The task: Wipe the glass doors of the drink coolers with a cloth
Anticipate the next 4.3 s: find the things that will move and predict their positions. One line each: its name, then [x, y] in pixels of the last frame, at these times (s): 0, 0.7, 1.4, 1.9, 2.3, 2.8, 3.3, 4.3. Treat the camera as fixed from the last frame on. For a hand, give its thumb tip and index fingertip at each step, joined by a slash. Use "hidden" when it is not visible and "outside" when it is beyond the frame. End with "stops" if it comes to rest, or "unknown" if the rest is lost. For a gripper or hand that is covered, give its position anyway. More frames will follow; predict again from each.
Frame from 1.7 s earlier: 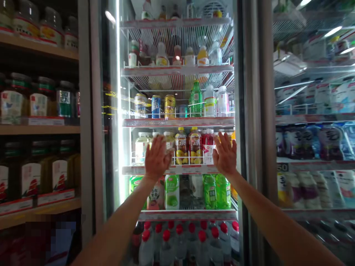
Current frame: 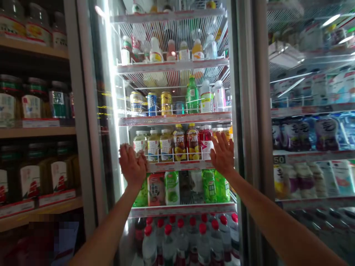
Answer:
small beige cloth: [135, 154] [180, 152] [166, 151] [166, 149] [187, 168] [183, 184] [176, 191] [135, 187]
left hand: [142, 156]/[133, 145] [185, 162]/[184, 149] [172, 163]/[171, 149] [171, 161]/[167, 148] [192, 177]/[192, 165] [186, 186]/[184, 173] [180, 196]/[178, 183] [143, 192]/[135, 180]
right hand: [211, 149]/[211, 135] [212, 150]/[211, 136] [212, 150]/[211, 136] [212, 150]/[211, 137] [206, 160]/[206, 146] [205, 165]/[208, 151] stops

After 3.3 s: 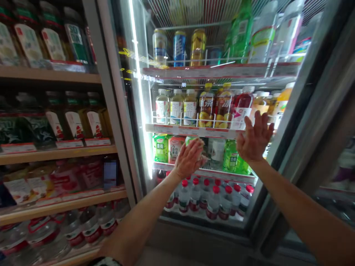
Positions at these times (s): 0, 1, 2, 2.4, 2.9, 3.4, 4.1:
small beige cloth: [199, 154] [159, 144] [185, 122] [180, 115] [184, 108] [192, 98] [193, 96]
left hand: [202, 159]/[202, 147] [166, 149]/[159, 137] [193, 129]/[186, 113] [188, 122]/[180, 106] [192, 112]/[186, 95] [200, 108]/[196, 90] [201, 108]/[198, 90]

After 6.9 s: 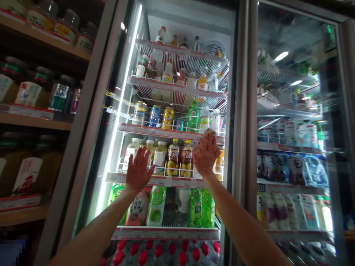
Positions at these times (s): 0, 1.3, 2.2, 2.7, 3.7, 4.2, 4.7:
small beige cloth: [208, 139] [222, 166] [215, 175] [206, 183] [190, 193] [188, 199] [184, 208]
right hand: [196, 149]/[201, 139] [213, 178]/[215, 168] [207, 191]/[210, 177] [199, 200]/[200, 186] [187, 211]/[185, 196] [187, 217]/[185, 202] [183, 228]/[179, 212]

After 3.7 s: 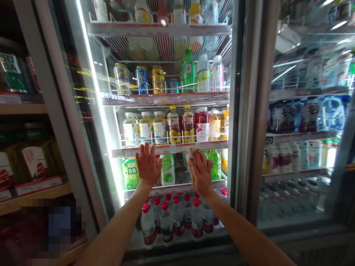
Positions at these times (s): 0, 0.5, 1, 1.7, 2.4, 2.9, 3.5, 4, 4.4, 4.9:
small beige cloth: [194, 155] [193, 160] [190, 168] [216, 169] [209, 175] [184, 172] [175, 183] [168, 182] [172, 175] [190, 148]
right hand: [194, 170]/[190, 158] [194, 174]/[190, 163] [192, 182]/[186, 172] [211, 183]/[209, 172] [207, 191]/[203, 180] [190, 188]/[183, 177] [184, 193]/[172, 188] [178, 191]/[166, 187] [183, 181]/[172, 176] [195, 161]/[186, 153]

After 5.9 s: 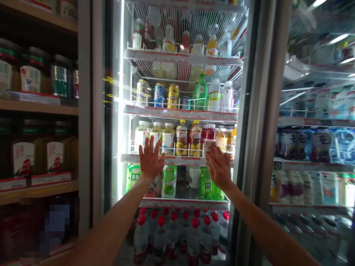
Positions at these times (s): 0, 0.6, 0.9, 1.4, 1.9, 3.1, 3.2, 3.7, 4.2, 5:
small beige cloth: [210, 148] [233, 124] [213, 129] [212, 125] [209, 119] [213, 99] [189, 109] [181, 119] [172, 129] [207, 112]
right hand: [209, 163]/[205, 151] [221, 138]/[225, 125] [211, 143]/[208, 131] [209, 139]/[207, 128] [207, 136]/[204, 123] [208, 115]/[208, 103] [191, 125]/[186, 112] [185, 134]/[178, 121] [179, 143]/[169, 133] [199, 129]/[200, 115]

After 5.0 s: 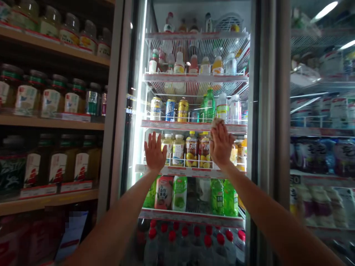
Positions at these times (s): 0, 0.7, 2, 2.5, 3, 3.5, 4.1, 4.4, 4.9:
small beige cloth: [217, 126] [191, 146] [147, 137] [153, 161] [196, 160] [198, 173] [231, 157] [219, 167] [214, 161]
left hand: [165, 145]/[160, 134] [166, 149]/[160, 138] [136, 177]/[136, 165] [132, 172]/[131, 160] [177, 162]/[176, 150] [181, 163]/[180, 150] stops
right hand: [210, 142]/[210, 129] [197, 163]/[190, 152] [154, 151]/[145, 142] [164, 176]/[153, 168] [200, 175]/[192, 165] [207, 184]/[197, 175] [230, 172]/[227, 161] [224, 178]/[218, 167] [219, 176]/[211, 165]

